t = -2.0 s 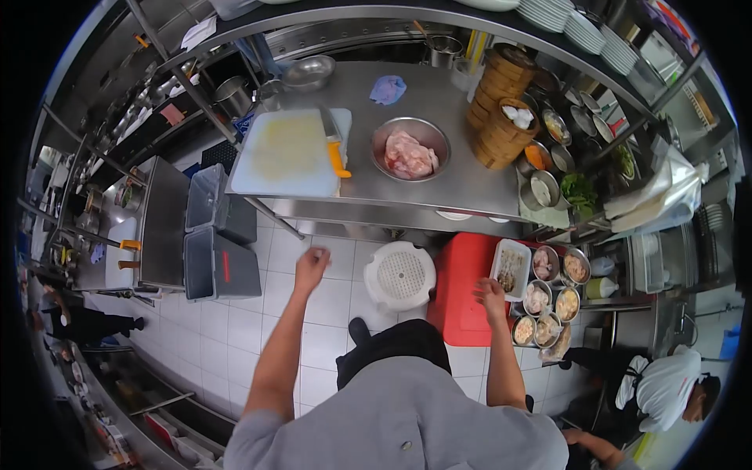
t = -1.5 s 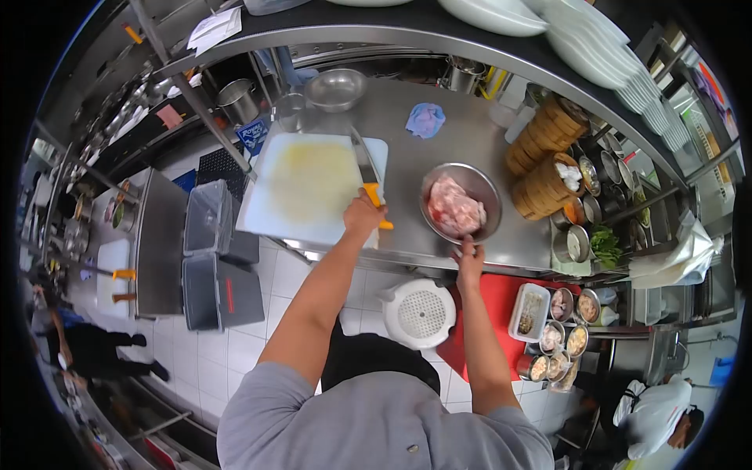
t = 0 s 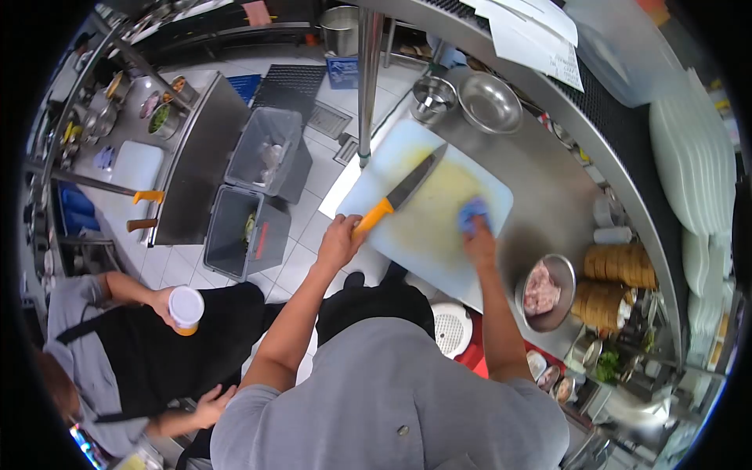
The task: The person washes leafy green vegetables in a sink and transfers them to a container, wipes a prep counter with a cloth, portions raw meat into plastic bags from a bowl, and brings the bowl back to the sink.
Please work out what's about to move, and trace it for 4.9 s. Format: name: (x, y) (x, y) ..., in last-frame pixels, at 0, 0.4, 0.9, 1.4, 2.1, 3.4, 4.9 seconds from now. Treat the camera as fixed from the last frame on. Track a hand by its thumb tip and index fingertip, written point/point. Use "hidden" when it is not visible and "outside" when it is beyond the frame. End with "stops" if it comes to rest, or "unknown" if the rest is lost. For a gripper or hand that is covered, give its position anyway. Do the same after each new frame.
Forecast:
steel meat bowl: (546, 293) (546, 293) (546, 293) (546, 293) (546, 293) (546, 293) (542, 272)
blue cleaning cloth: (472, 214) (457, 204) (412, 319) (420, 265) (488, 166) (560, 363) (564, 334)
clear plastic meat bag: (541, 289) (541, 289) (541, 289) (541, 289) (541, 289) (541, 289) (556, 287)
left hand: (366, 232)/(360, 216) (361, 235)/(356, 220) (364, 239)/(358, 223) (349, 263)/(335, 231) (284, 340)/(277, 333) (520, 306)/(509, 298) (520, 290)/(507, 284)
right hand: (464, 234)/(471, 220) (462, 199)/(469, 187) (414, 320)/(408, 298) (418, 285)/(424, 266) (494, 177)/(488, 160) (567, 379)/(582, 371) (574, 311)/(582, 300)

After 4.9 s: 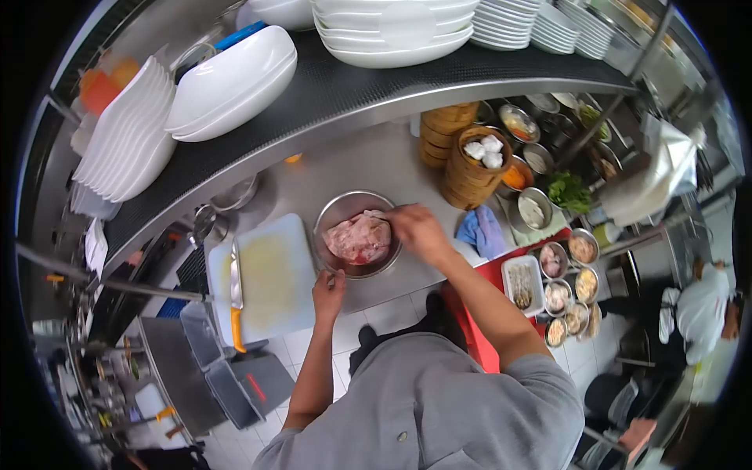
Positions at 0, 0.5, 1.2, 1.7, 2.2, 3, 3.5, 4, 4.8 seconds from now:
steel meat bowl: (358, 234) (349, 250) stops
clear plastic meat bag: (357, 237) (370, 248) (368, 249) (361, 257) (354, 253) (355, 241) (343, 238) (331, 234) (348, 251)
left hand: (341, 272)/(336, 278) (356, 243)/(349, 229) (363, 229)/(354, 234) (338, 235)/(341, 242) (328, 239)/(335, 243) (336, 236)/(332, 238) unknown
right hand: (399, 231)/(390, 215) (366, 232)/(356, 229) (370, 256)/(368, 234) (353, 249)/(355, 241) (335, 242)/(341, 239) (356, 249)/(357, 239) unknown

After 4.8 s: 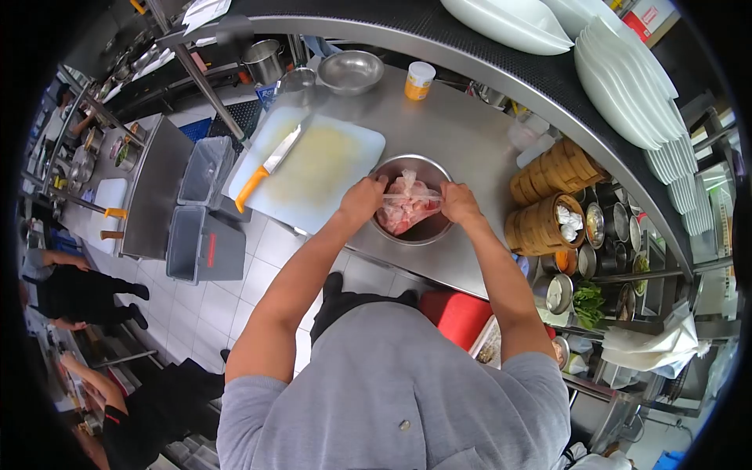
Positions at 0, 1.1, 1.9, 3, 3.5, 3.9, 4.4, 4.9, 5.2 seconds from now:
raw pink meat pieces: (405, 210) (411, 196) (413, 209) (414, 220) (407, 215) stops
left hand: (378, 194)/(378, 185) (392, 198)/(393, 172) (388, 194)/(388, 193) (412, 194)/(409, 185) (391, 210)/(399, 193) (390, 206)/(390, 201) (394, 198)/(396, 191) (387, 192)/(384, 187) (390, 202)/(382, 198)
right hand: (443, 198)/(444, 197) (427, 188)/(426, 185) (428, 199)/(425, 199) (436, 190)/(438, 191) (430, 184)/(429, 188) (425, 193)/(425, 192) (550, 223)/(559, 215) (557, 236)/(570, 236) (563, 235)/(577, 228)

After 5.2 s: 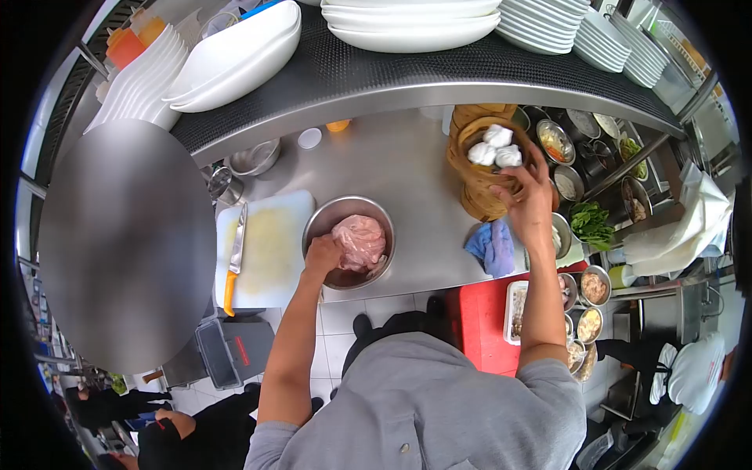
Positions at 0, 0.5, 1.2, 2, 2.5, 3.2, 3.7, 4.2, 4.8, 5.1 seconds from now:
clear plastic meat bag: (358, 243) (352, 246) (348, 246) (343, 253) (320, 251) (315, 247) (325, 239) (308, 238) (302, 254) (291, 274)
raw pink meat pieces: (358, 243) (358, 246) (355, 245) (352, 254) (334, 263) (338, 264) (339, 265) (340, 257) stops
bamboo steamer basket with white buns: (495, 156) (392, 155) stops
left hand: (337, 246)/(330, 246) (330, 242)/(331, 232) (320, 226)/(328, 232) (330, 241)/(334, 237) (299, 234)/(302, 235) (309, 235)/(315, 236) (321, 243)/(316, 230) (294, 233)/(298, 223) (284, 251)/(293, 237) (271, 283)/(278, 268)
right hand: (496, 189)/(506, 173) (388, 167)/(395, 158) (351, 222)/(355, 224) (355, 239)/(349, 233) (321, 223)/(317, 220) (334, 239)/(332, 234) (330, 227)/(327, 226) (336, 233)/(328, 220) (390, 227)/(386, 221) (414, 241)/(412, 237)

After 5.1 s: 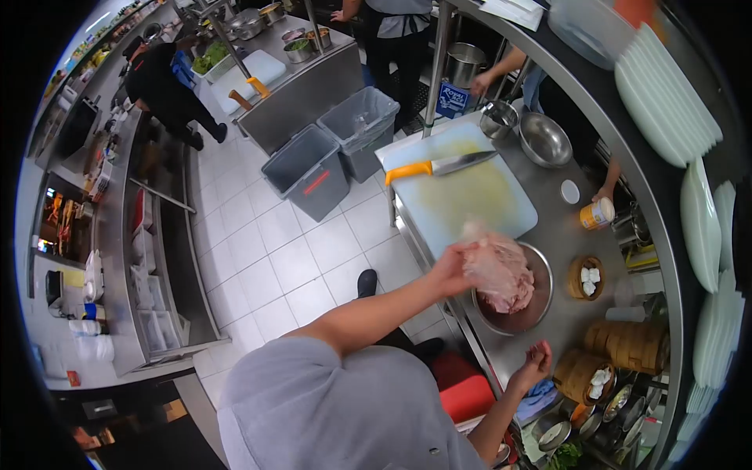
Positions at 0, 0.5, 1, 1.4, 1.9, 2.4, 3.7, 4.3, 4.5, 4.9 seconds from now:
clear plastic meat bag: (495, 264) (278, 88) hidden hidden hidden hidden hidden hidden hidden hidden
left hand: (476, 244)/(493, 245) (263, 89)/(274, 77) (346, 214)/(343, 217) (390, 248)/(393, 243) (412, 306)/(418, 305) (418, 339)/(422, 340) (282, 428)/(287, 433) (233, 426)/(235, 429) (221, 423)/(222, 426) (217, 423)/(218, 425)
right hand: (543, 348)/(543, 343) (505, 404)/(508, 403) (414, 430)/(413, 430) (387, 431)/(384, 433) (356, 431)/(354, 429) (254, 287)/(254, 283) (205, 295)/(210, 293) (216, 299)/(223, 298) (227, 307)/(234, 306) (211, 310)/(217, 310)

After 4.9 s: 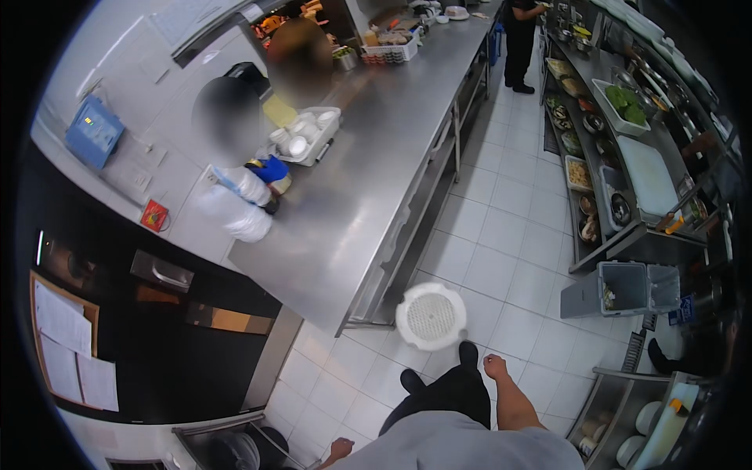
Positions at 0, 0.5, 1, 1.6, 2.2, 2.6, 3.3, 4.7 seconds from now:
plastic sleeve of small cups with blue print: (248, 186) (248, 186) (248, 186) (239, 173) (265, 187) (262, 213) (316, 233) outside
left hand: (358, 442)/(353, 441) (338, 402)/(331, 396) (256, 326)/(249, 320) (201, 237)/(196, 229) (271, 212)/(249, 207) (272, 222)/(267, 215) (339, 270)/(335, 251) unknown
right hand: (483, 358)/(484, 359) (520, 318)/(520, 319) (282, 208)/(282, 192) (212, 176)/(221, 154) (234, 181)/(237, 165) (252, 220)/(265, 191) (310, 275)/(331, 240) outside

